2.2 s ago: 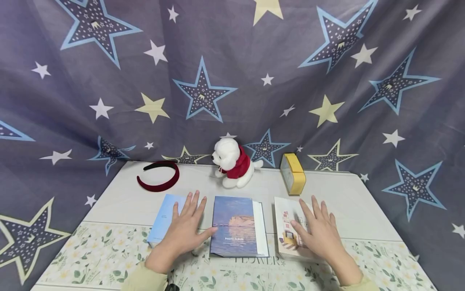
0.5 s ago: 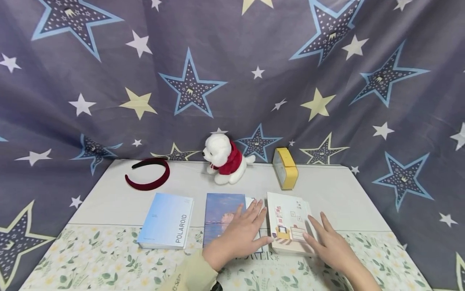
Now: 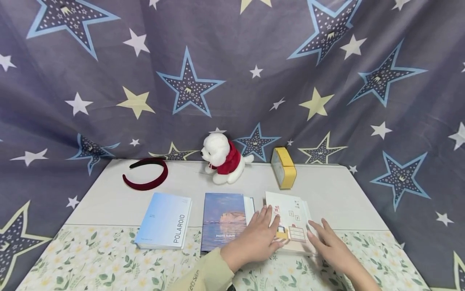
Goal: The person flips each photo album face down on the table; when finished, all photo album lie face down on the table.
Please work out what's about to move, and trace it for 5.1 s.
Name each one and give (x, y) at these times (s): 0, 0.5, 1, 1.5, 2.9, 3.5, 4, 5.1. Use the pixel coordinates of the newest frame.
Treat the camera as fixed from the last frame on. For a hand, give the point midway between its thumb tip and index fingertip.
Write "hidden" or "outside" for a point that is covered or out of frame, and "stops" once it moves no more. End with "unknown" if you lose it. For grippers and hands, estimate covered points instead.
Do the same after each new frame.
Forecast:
left hand: (276, 227) (282, 229) (282, 232) (280, 233) (279, 232) (280, 230) (283, 230) (288, 224)
right hand: (302, 226) (301, 227) (298, 226) (305, 218) (314, 215) (320, 214) (325, 211) (298, 216)

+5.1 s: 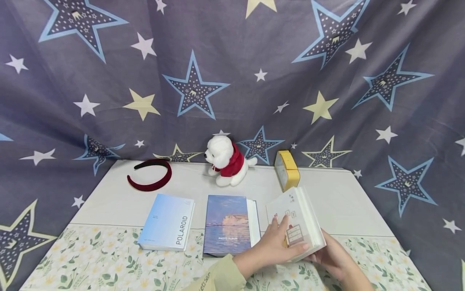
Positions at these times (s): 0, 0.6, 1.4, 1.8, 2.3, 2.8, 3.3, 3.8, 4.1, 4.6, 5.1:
white illustrated photo album: (295, 223) (291, 221) (288, 219) (285, 218) (286, 221) (290, 220) stops
left hand: (291, 227) (291, 226) (290, 224) (287, 222) (282, 215) (277, 217) (277, 222) (274, 226) (273, 226) (274, 227) (279, 227)
right hand: (301, 220) (294, 217) (290, 219) (287, 223) (292, 227) (299, 225) (303, 225) stops

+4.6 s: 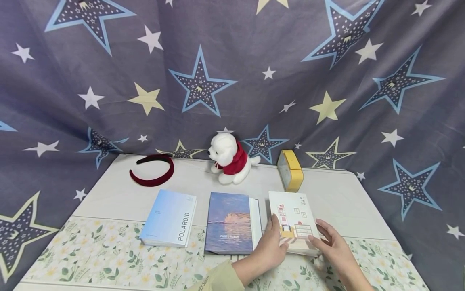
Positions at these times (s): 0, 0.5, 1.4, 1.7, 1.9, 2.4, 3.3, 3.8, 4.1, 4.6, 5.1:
left hand: (277, 227) (281, 227) (285, 237) (284, 240) (284, 241) (277, 239) (230, 221) (232, 225) (232, 225) stops
right hand: (307, 226) (309, 227) (309, 228) (308, 227) (306, 224) (291, 222) (260, 227) (248, 232) (245, 233) (251, 224) (260, 218)

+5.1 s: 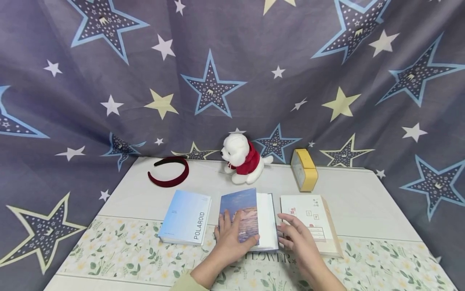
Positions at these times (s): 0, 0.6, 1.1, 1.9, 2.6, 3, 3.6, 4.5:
left hand: (245, 221) (250, 219) (253, 215) (244, 207) (230, 208) (228, 208) (225, 211) (226, 217)
right hand: (274, 217) (270, 217) (257, 220) (256, 219) (260, 218) (262, 219) (259, 223) (259, 224)

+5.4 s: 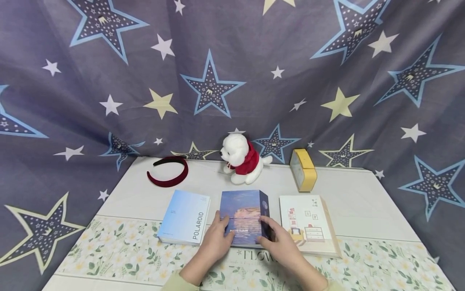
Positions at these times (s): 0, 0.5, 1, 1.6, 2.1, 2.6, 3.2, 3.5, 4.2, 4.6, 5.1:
light blue Polaroid photo album: (185, 217) (185, 217) (185, 217) (185, 217) (185, 217) (185, 217) (185, 217) (187, 217) (189, 216) (195, 213) (195, 211)
left hand: (227, 223) (214, 215) (188, 210) (176, 211) stops
right hand: (253, 225) (239, 224) (224, 228) (205, 231) (193, 235) (189, 238) (195, 225) (200, 220) (209, 213) (212, 212) (207, 214)

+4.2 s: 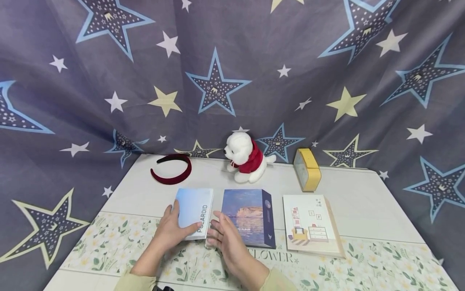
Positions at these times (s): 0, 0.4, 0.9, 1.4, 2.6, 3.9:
left hand: (184, 211) (193, 208) (199, 207) (195, 204) (168, 201) (169, 210)
right hand: (213, 211) (216, 210) (211, 212) (200, 217) (199, 220) (197, 222)

